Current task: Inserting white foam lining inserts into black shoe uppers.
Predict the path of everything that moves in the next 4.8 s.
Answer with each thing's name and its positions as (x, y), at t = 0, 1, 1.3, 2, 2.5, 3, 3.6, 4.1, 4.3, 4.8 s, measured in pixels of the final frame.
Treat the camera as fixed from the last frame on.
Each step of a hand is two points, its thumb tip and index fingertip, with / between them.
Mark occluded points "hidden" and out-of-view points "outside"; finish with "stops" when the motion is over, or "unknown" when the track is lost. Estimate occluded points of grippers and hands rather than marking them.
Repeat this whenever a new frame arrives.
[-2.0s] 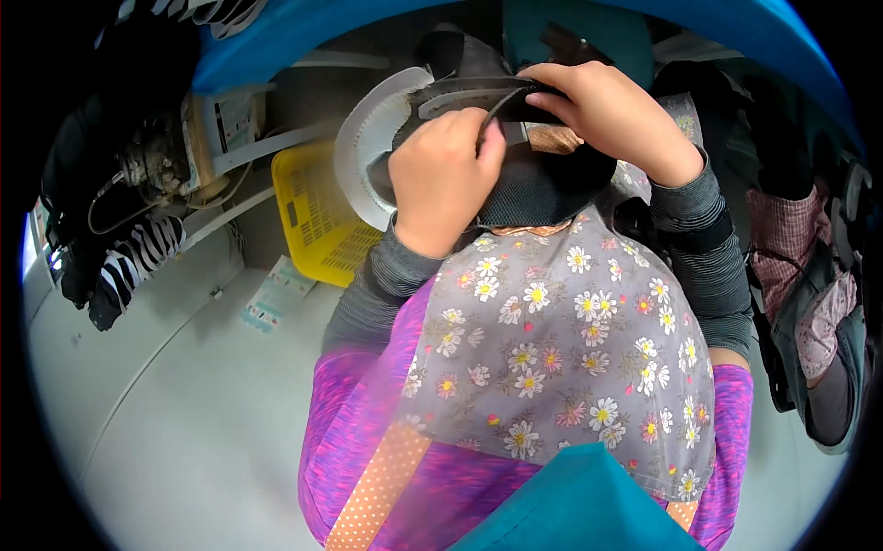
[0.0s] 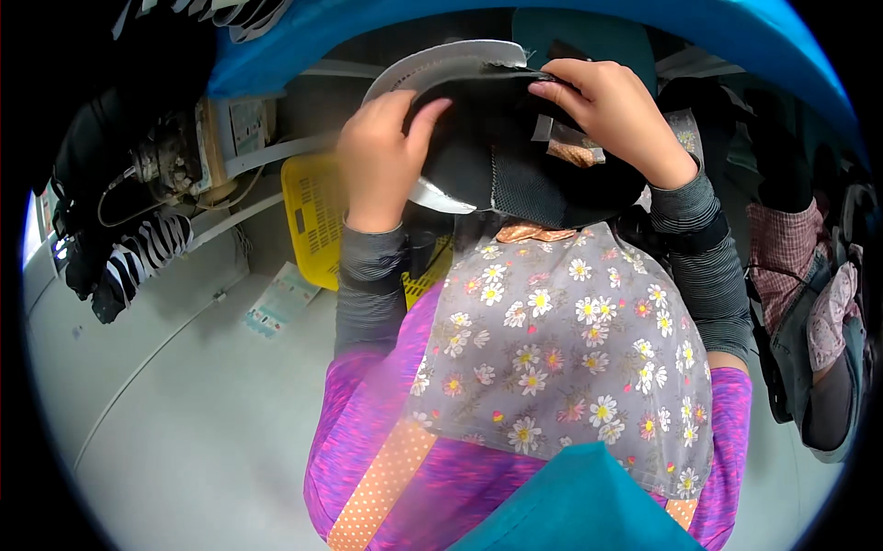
black shoe upper with white edging: (490, 138) (502, 133) (500, 124) (319, 32) (256, 164) (263, 233) (458, 263) (433, 302) (444, 299) (485, 298)
left hand: (446, 107)/(422, 96) (442, 105)/(407, 116) (380, 88)/(356, 85) (415, 3)/outside (456, 37)/outside (336, 52)/(437, 12) (454, 44)/(444, 10) (298, 53)/(383, 9) (300, 60)/(378, 11) (361, 50)/(394, 5)
right hand: (537, 92)/(552, 87) (562, 103)/(579, 84) (570, 83)/(594, 79) (536, 37)/(541, 5) (519, 76)/(552, 2) (523, 136)/(565, 92) (521, 69)/(576, 13) (487, 143)/(540, 78) (473, 130)/(536, 67) (483, 78)/(551, 27)

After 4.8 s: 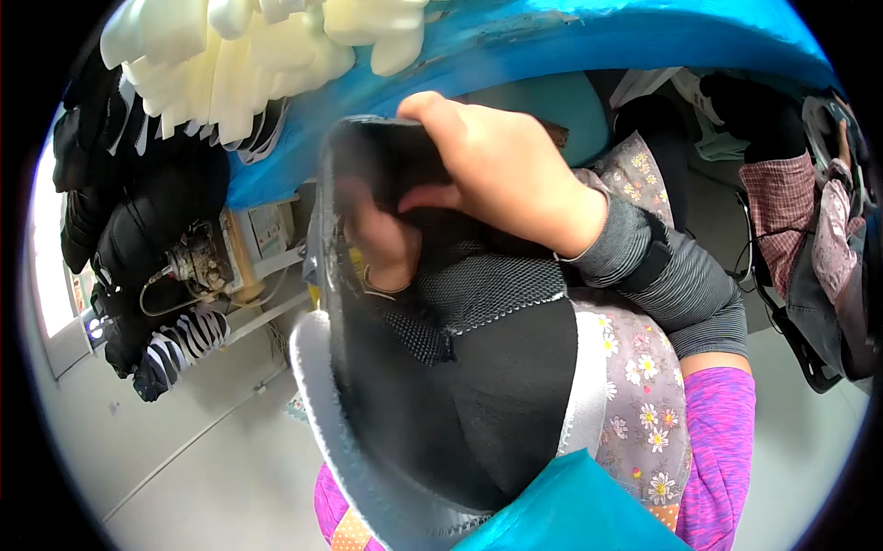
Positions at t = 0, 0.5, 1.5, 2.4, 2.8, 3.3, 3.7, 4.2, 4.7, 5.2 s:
black shoe upper with white edging: (448, 337) (473, 228) (667, 177) (681, 205) (662, 199) (605, 173) (583, 174) (604, 246) (614, 236) (636, 259)
left hand: (327, 178)/(345, 133) (444, 186)/(432, 141) (564, 175)/(561, 165) (600, 202)/(579, 196) (570, 195)/(545, 194) (534, 136)/(499, 120) (572, 237)/(545, 220) (571, 277)/(540, 251) (573, 274)/(549, 255) (559, 275)/(540, 260)
right hand: (403, 181)/(433, 129) (429, 97)/(443, 64) (581, 84)/(572, 38) (584, 70)/(597, 59) (584, 87)/(583, 52) (528, 53)/(528, 16) (519, 100)/(514, 107) (544, 166)/(553, 145) (534, 143)/(533, 135) (570, 215)/(576, 182)

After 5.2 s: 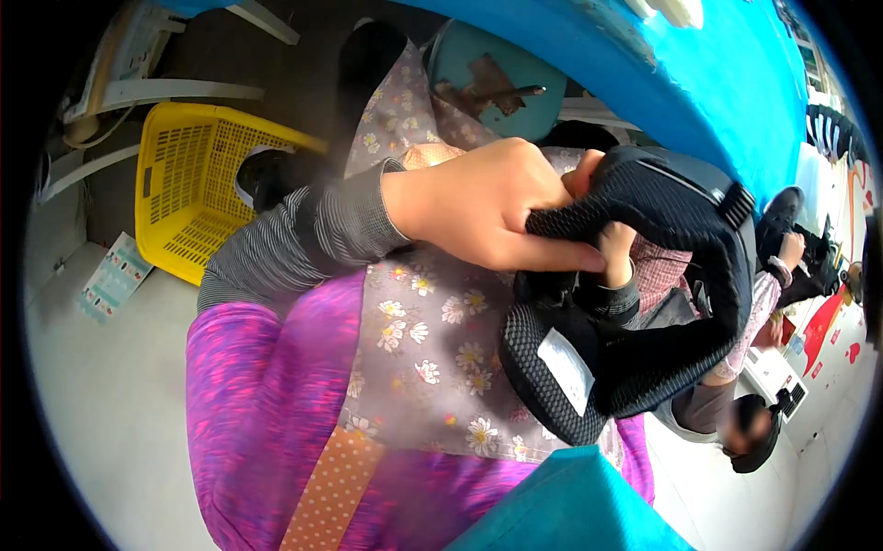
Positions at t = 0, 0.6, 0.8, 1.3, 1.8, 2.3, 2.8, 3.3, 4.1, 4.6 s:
black shoe upper with white edging: (642, 289) (637, 258) (636, 241) (618, 218) (701, 251) (680, 253) (655, 222) (653, 230) (649, 209) (497, 161)
left hand: (576, 269)/(540, 238) (617, 223)/(569, 195) (604, 215)/(551, 189) (577, 155)/(565, 137) (606, 210)/(562, 191) (581, 216)/(551, 198) (583, 216)/(525, 208) (573, 244)/(528, 207) (559, 137)/(567, 83) (465, 25)/(546, 31)
right hand: (588, 214)/(586, 183) (683, 194)/(671, 120) (666, 158)/(652, 115) (589, 103)/(587, 72) (694, 135)/(675, 114) (676, 144)/(657, 131) (632, 125)/(612, 122) (631, 154)/(598, 139) (524, 192)/(512, 146) (551, 89)/(576, 81)

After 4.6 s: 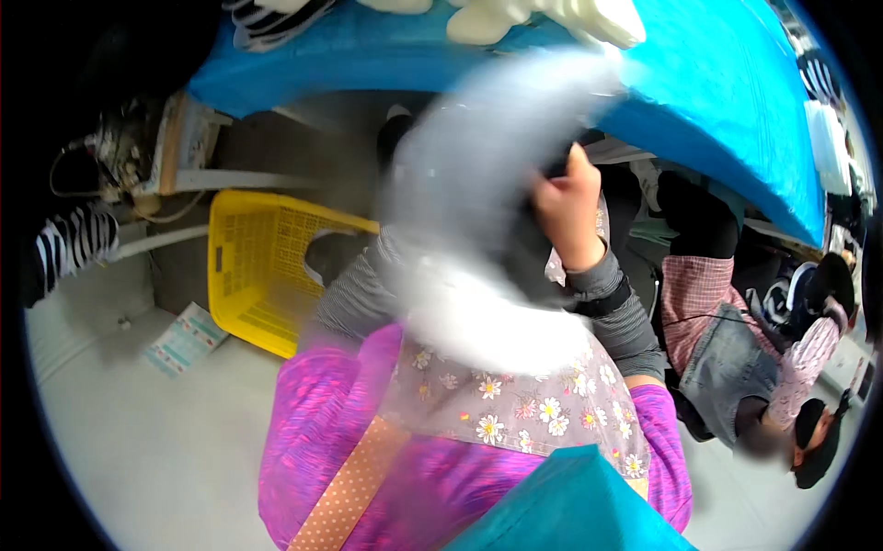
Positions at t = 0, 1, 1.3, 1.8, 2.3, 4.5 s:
black shoe upper with white edging: (490, 220) (398, 139) (403, 127) (387, 107) (352, 70) (481, 193)
left hand: (438, 130)/(495, 113) (424, 124)/(448, 118) (431, 132)/(460, 124) (430, 137)/(457, 128) (366, 148)/(412, 125) (460, 328)/(409, 240)
right hand: (514, 155)/(533, 140) (489, 110)/(511, 76) (507, 87)/(514, 100) (483, 142)/(483, 126) (511, 112)/(514, 94) (610, 292)/(569, 258)

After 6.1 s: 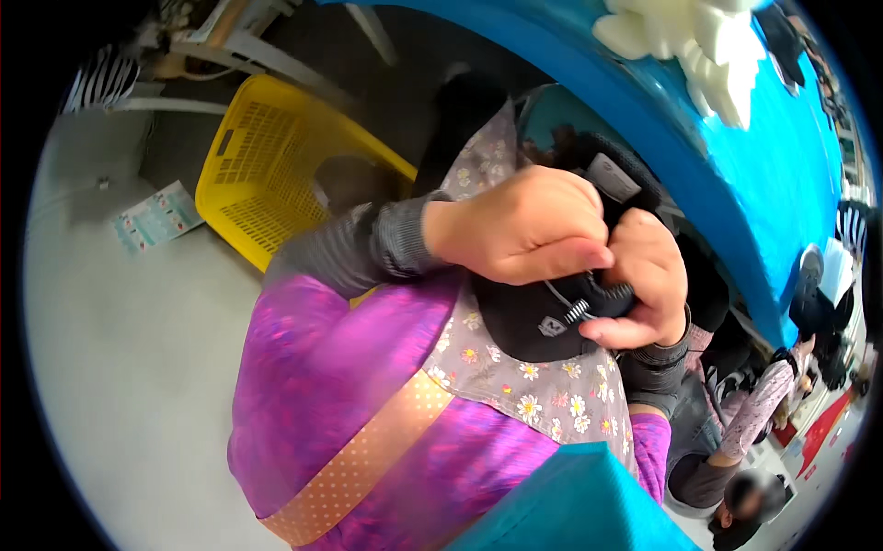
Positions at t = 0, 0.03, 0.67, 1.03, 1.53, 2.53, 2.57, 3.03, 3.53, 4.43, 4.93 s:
black shoe upper with white edging: (566, 275) (566, 279) (279, 114) (351, 185) (352, 171) (360, 183) (362, 181) (361, 183) (367, 180) (378, 187) (378, 187)
left hand: (592, 263)/(573, 260) (599, 266)/(581, 259) (320, 150)/(292, 138) (378, 237)/(377, 224) (396, 191)/(367, 190) (373, 203)/(363, 214) (374, 201)/(363, 211) (374, 187)/(367, 198) (374, 186)/(371, 190) (329, 215)/(316, 213) (378, 212)/(365, 214)
right hand: (573, 334)/(606, 287) (576, 334)/(611, 285) (589, 167)/(595, 140) (581, 189)/(582, 172) (573, 201)/(577, 187) (574, 211)/(577, 200) (575, 211)/(578, 201) (576, 225)/(579, 213) (582, 230)/(586, 218) (570, 228)/(571, 216) (738, 131)/(751, 124)

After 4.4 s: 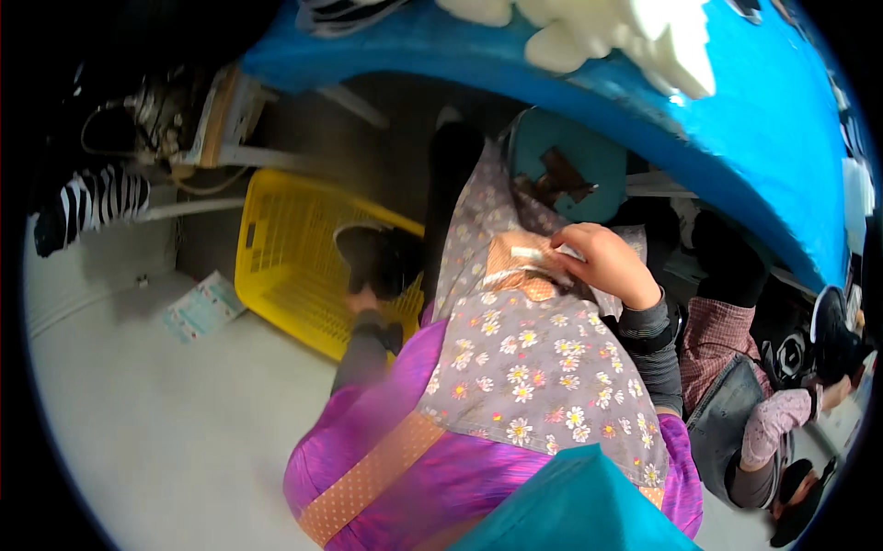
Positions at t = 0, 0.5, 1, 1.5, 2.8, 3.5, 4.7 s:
white scalloped foam insert: (683, 48) (683, 48) (687, 18) (695, 17) (685, 115) (640, 108) (665, 141)
black shoe upper with white edging: (745, 8) (745, 8) (745, 8) (745, 8) (745, 8) (744, 34) (787, 144)
left hand: (343, 291)/(331, 291) (386, 278)/(376, 282) (565, 147)/(573, 130) (664, 85)/(686, 58) (594, 141)/(595, 81) (568, 127)/(569, 97) (581, 175)/(588, 138)
right hand: (552, 260)/(551, 247) (694, 91)/(707, 75) (661, 55)/(677, 38) (689, 61)/(688, 39) (751, 132)/(741, 109) (733, 85)/(740, 86) (774, 217)/(798, 203)

